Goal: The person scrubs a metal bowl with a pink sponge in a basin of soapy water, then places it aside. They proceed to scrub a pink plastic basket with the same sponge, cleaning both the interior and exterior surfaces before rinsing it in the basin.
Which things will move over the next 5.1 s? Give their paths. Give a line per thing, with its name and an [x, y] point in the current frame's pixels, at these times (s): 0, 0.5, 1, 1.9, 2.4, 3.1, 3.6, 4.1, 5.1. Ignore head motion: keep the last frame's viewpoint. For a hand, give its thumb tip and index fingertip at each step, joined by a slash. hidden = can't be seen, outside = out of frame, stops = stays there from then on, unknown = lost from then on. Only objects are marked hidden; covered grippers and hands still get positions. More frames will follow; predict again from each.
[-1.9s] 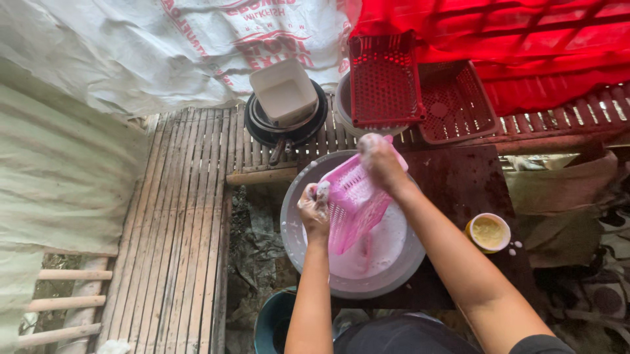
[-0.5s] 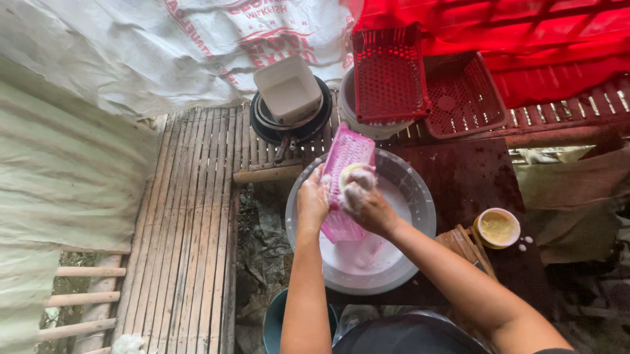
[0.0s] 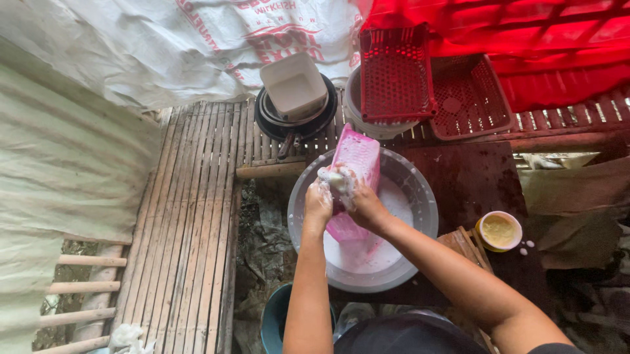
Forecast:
pink plastic basket: [353, 183] [353, 187] [361, 197] [359, 188] [368, 185] [357, 192] [342, 193] [339, 194] [338, 203]
round yellow sponge: [337, 177] [340, 180] [375, 147] [409, 124] [350, 159] [349, 169] [387, 159] [394, 214] [394, 214]
pink scrub brush: [368, 250] [368, 250] [368, 250] [368, 250] [368, 250] [368, 250] [368, 250] [368, 242] [339, 211]
left hand: [326, 176]/[332, 166] [329, 177]/[327, 168] [336, 182]/[332, 183] [300, 190]/[307, 188] [329, 179]/[338, 185] [331, 185]/[328, 185] [305, 191]/[304, 190] [312, 191]/[297, 187] [308, 198]/[293, 203]
right hand: [340, 199]/[333, 177] [334, 184]/[330, 164] [370, 143]/[361, 141] [407, 128]/[398, 119] [346, 159]/[345, 156] [347, 167]/[348, 153] [393, 161]/[401, 151] [368, 257]/[367, 251] [339, 226]/[338, 199]

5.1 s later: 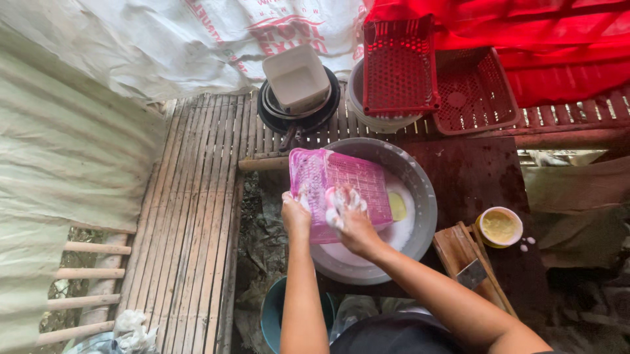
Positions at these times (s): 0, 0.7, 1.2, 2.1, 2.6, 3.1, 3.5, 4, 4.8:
pink scrub brush: [338, 202] [356, 178] [335, 166] [335, 152] [333, 175] [338, 155] [342, 171] [392, 191] [401, 197]
left hand: [309, 188]/[294, 193] [325, 185]/[282, 187] [326, 187]/[283, 188] [331, 187]/[286, 186] [328, 189]/[285, 186] [327, 191]/[286, 187] [329, 191]/[285, 188] [319, 192]/[283, 191] [293, 197]/[285, 196]
right hand: [340, 217]/[339, 191] [353, 184]/[355, 166] [334, 182]/[332, 164] [334, 168]/[333, 151] [335, 192]/[329, 174] [344, 178]/[341, 164] [346, 186]/[348, 165] [387, 206]/[388, 189] [392, 199]/[392, 197]

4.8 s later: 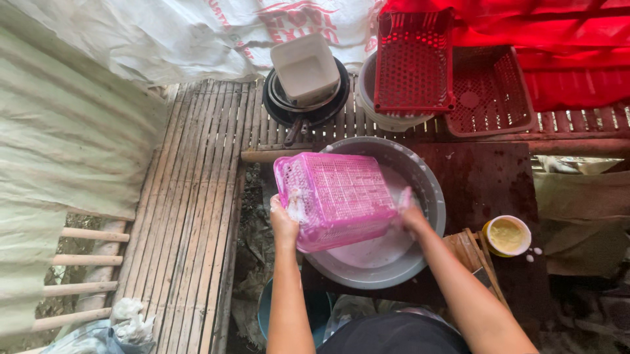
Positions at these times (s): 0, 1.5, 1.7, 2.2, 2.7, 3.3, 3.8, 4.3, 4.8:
pink scrub brush: [406, 200] [334, 197] [329, 189] [325, 183] [396, 201] [333, 180] [349, 176] [358, 182] [393, 196]
left hand: [296, 196]/[287, 194] [301, 193]/[291, 197] [296, 195]/[291, 195] [297, 194]/[293, 193] [305, 183]/[280, 174] [300, 189]/[297, 193] [297, 187]/[297, 195] [297, 191]/[298, 196] [289, 196]/[290, 196]
right hand: [394, 201]/[394, 198] [336, 216]/[332, 202] [332, 211]/[327, 196] [331, 204]/[329, 186] [387, 220]/[389, 205] [336, 195]/[336, 176] [352, 187]/[351, 179] [357, 198]/[360, 176] [381, 199]/[387, 186]

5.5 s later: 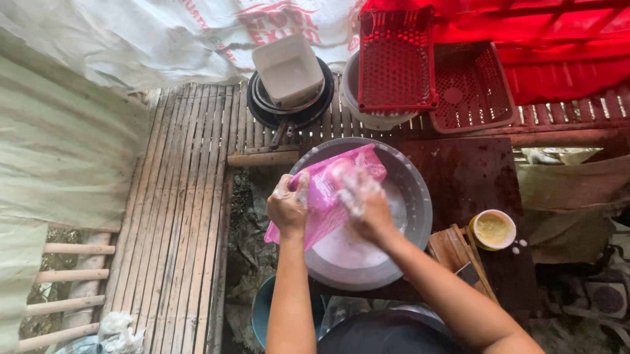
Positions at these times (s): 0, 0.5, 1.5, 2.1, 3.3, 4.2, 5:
pink plastic basket: [325, 196] [325, 196] [327, 191] [326, 201] [334, 205] [332, 198] [330, 188]
pink scrub brush: [344, 176] [343, 171] [313, 213] [335, 178] [343, 148] [343, 176] [378, 184]
left hand: [304, 175]/[298, 186] [309, 172]/[298, 181] [295, 169]/[289, 180] [286, 169]/[286, 178] [315, 150]/[312, 156] [321, 161]/[320, 159] [326, 189]/[317, 165]
right hand: [344, 192]/[340, 172] [342, 186]/[341, 171] [316, 235]/[311, 215] [331, 199]/[328, 177] [337, 162]/[336, 144] [339, 195]/[338, 172] [373, 189]/[378, 169]

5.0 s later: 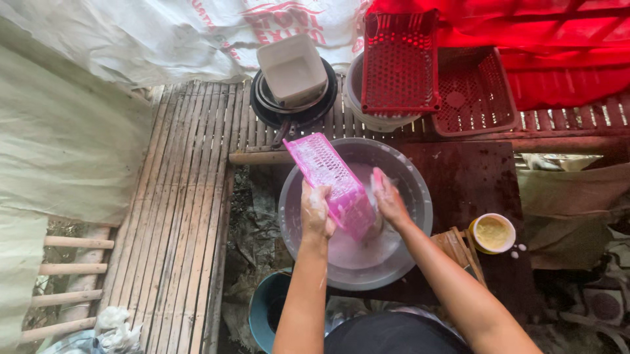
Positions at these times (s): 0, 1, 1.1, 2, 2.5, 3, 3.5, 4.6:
pink plastic basket: [332, 186] [344, 189] [339, 189] [327, 194] [326, 203] [328, 210] [333, 210] [337, 212]
pink scrub brush: [379, 184] [346, 146] [338, 180] [373, 179] [356, 185] [337, 191] [330, 195] [341, 196]
left hand: [328, 187]/[320, 163] [345, 204]/[344, 177] [339, 204]/[339, 179] [295, 197]/[294, 189] [297, 201]/[269, 199] [278, 213]/[275, 214] [282, 214]/[282, 220] [284, 217]/[285, 220]
right hand: [374, 189]/[380, 169] [344, 168]/[343, 149] [338, 196]/[334, 176] [367, 181]/[371, 168] [380, 227]/[388, 205] [351, 195]/[339, 194] [325, 214]/[327, 200] [341, 209]/[344, 193]

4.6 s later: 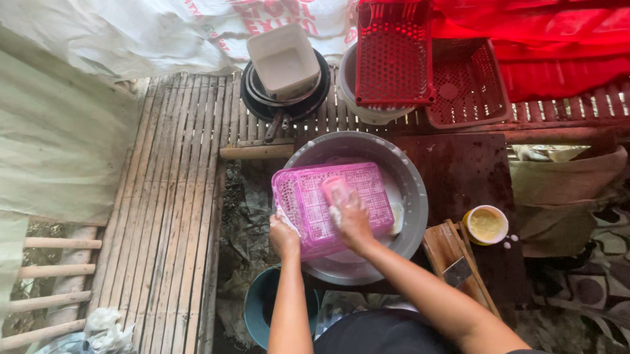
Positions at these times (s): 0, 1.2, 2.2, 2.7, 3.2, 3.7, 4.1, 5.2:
pink plastic basket: [332, 207] [333, 196] [351, 200] [358, 198] [355, 194] [349, 201] [346, 208] [363, 185]
pink scrub brush: [337, 192] [387, 175] [339, 174] [348, 172] [353, 180] [347, 165] [324, 160] [384, 159]
left hand: [278, 213]/[279, 216] [314, 171]/[313, 161] [315, 163]/[329, 156] [325, 169]/[335, 164] [333, 172]/[346, 166] [328, 181]/[338, 176] [315, 187]/[329, 181] [412, 250]/[393, 206]
right hand: [337, 205]/[340, 188] [379, 184]/[387, 165] [335, 195]/[335, 174] [345, 189]/[345, 169] [348, 196]/[346, 176] [344, 182]/[342, 162] [327, 181]/[323, 164] [382, 169]/[386, 152]

